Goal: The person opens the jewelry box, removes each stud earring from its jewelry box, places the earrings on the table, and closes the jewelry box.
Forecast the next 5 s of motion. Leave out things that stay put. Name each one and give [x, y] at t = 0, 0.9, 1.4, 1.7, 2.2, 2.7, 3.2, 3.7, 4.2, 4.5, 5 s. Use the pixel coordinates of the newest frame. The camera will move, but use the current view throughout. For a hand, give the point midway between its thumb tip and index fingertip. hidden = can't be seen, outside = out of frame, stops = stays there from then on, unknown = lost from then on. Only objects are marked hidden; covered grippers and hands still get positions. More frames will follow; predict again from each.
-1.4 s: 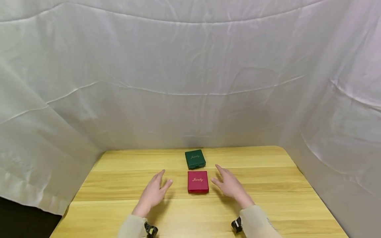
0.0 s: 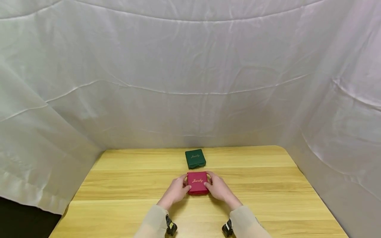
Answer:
red jewelry box lid with gold lettering: [198, 182] [197, 195] [197, 200] stops
red jewelry box base with black insert: [198, 186] [198, 199] [197, 204] stops
left hand: [191, 179] [191, 193] [189, 197] [189, 198] [189, 200] [193, 201] stops
right hand: [206, 177] [207, 191] [205, 195] [205, 196] [203, 197] [199, 202] stops

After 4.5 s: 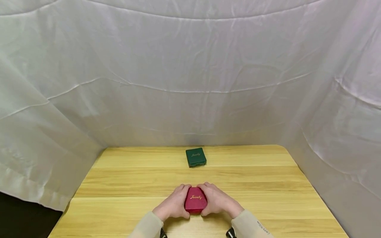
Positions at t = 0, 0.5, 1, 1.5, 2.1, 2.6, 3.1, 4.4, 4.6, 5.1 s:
red jewelry box lid with gold lettering: [196, 198] [196, 198] [195, 198] [195, 198] [195, 196] [203, 191] [220, 181] [235, 167] stops
right hand: [200, 201] [199, 201] [199, 201] [199, 201] [199, 198] [207, 193] [224, 183] [240, 170] stops

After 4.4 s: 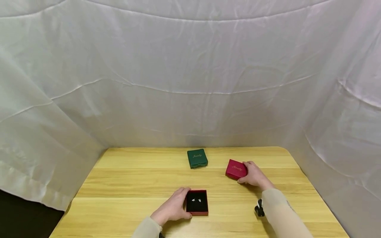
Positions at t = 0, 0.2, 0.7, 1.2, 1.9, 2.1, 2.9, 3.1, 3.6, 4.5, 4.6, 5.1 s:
right hand: [241, 172] [242, 172] [241, 170] [233, 171] [205, 193] [203, 196] [201, 200] stops

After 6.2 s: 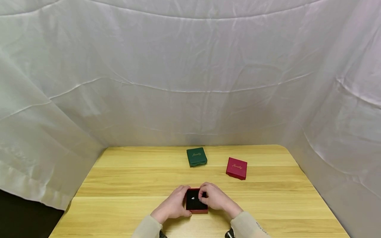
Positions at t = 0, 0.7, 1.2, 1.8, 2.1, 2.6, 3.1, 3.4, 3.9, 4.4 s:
silver star stud earring: [199, 199] [200, 200] [204, 200] [228, 197] [242, 195] [255, 195] stops
right hand: [202, 200] [202, 200] [205, 199] [229, 196] [244, 195] [257, 194] [259, 194] [259, 194] [258, 193] [248, 186]

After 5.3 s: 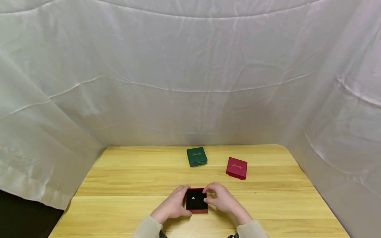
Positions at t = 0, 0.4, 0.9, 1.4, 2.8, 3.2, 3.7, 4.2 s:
right hand: [205, 196] [199, 197] [195, 197] [195, 198] [195, 199] stops

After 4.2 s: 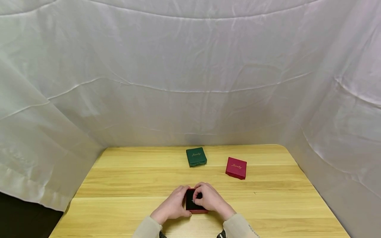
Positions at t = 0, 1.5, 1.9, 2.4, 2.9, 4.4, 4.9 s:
silver star stud earring: [193, 201] [229, 194] [246, 193] [258, 193] [259, 194] hidden hidden
right hand: [196, 201] [230, 192] [248, 191] [260, 192] [261, 193] [259, 185] [249, 172]

